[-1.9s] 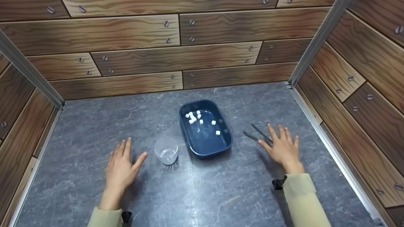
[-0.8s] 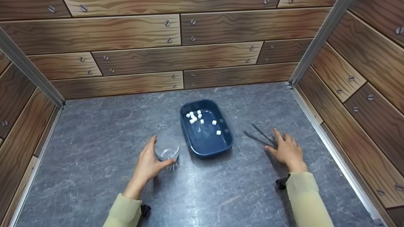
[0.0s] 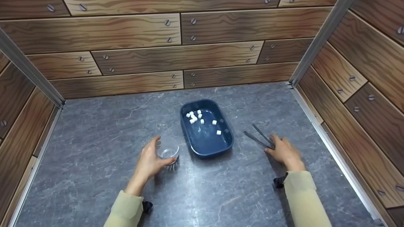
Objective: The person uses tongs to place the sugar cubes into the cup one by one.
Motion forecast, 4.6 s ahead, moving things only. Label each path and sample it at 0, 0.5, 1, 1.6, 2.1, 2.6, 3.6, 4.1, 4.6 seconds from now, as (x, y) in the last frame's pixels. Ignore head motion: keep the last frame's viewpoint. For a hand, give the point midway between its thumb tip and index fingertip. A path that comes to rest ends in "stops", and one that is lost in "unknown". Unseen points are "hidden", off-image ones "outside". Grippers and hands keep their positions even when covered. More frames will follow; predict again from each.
dark metal tongs: (260, 136) (260, 138) (259, 138) (261, 138) (259, 138) (255, 127) (234, 130) (230, 136) (225, 137)
right hand: (272, 144) (270, 146) (269, 147) (271, 151) (271, 147) (268, 137) (248, 144) (241, 146) (238, 146)

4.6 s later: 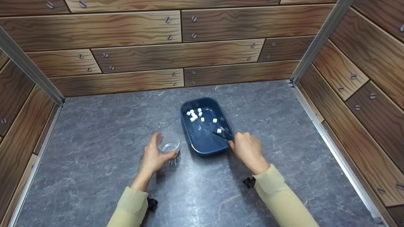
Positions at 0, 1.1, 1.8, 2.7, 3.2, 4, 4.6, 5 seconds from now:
dark metal tongs: (225, 135) (225, 136) (225, 137) (223, 135) (218, 134) (205, 133) (194, 137) (189, 140)
white sugar cube: (219, 131) (217, 131) (216, 133) (213, 129) (206, 127) (192, 126) (179, 130) (175, 134)
right hand: (239, 145) (236, 142) (236, 144) (236, 143) (230, 143) (219, 143) (209, 147) (206, 150)

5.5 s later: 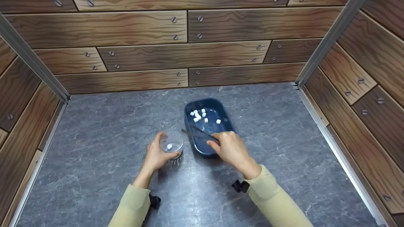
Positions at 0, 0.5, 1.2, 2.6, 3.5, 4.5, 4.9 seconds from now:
dark metal tongs: (200, 134) (215, 124) (213, 127) (214, 125) (218, 122) (213, 124) (204, 127)
white sugar cube: (206, 120) (206, 120) (206, 120) (206, 120) (210, 117) (201, 117) (191, 121)
right hand: (215, 144) (229, 135) (227, 135) (226, 132) (231, 131) (226, 134) (219, 138)

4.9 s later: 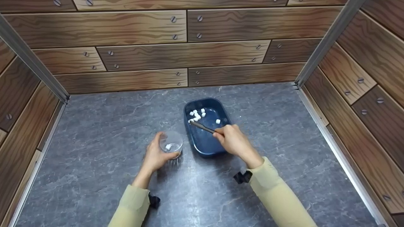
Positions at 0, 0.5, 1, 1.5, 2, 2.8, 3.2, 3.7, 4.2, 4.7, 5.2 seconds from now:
dark metal tongs: (204, 127) (189, 137) (192, 133) (210, 128) (218, 128) stops
white sugar cube: (190, 121) (175, 131) (173, 144) stops
right hand: (219, 138) (208, 149) (207, 146) (223, 137) (230, 137) stops

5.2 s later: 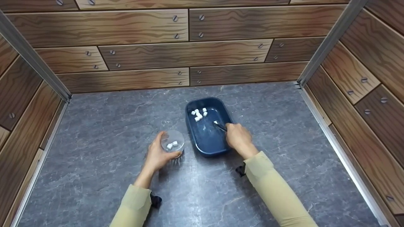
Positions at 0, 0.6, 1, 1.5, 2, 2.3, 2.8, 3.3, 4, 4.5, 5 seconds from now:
dark metal tongs: (222, 127) (222, 126) (219, 125) (210, 126) (194, 135) (187, 139) (193, 132) (206, 123) (207, 128) (205, 125) (204, 124)
white sugar cube: (215, 122) (215, 122) (209, 120) (197, 120) (181, 128) (175, 133) (174, 147) stops
right hand: (232, 134) (233, 134) (229, 132) (222, 133) (208, 142) (202, 146) (208, 140) (219, 130) (221, 136) (220, 134) (218, 132)

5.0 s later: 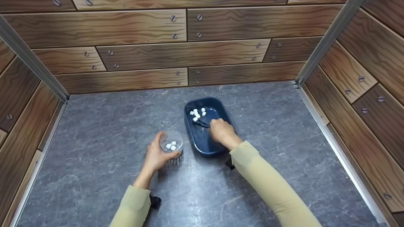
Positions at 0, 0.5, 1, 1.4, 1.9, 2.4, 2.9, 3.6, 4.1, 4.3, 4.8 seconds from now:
dark metal tongs: (203, 124) (201, 124) (201, 123) (202, 124) (206, 126) (209, 124) (206, 124) (194, 129) (188, 136) (192, 131) (205, 118)
white sugar cube: (195, 119) (194, 119) (194, 119) (195, 120) (199, 122) (200, 120) (196, 120) (181, 123) (177, 146) stops
right hand: (217, 132) (216, 132) (216, 130) (217, 130) (221, 131) (222, 131) (220, 132) (211, 140) (205, 146) (208, 141) (218, 126)

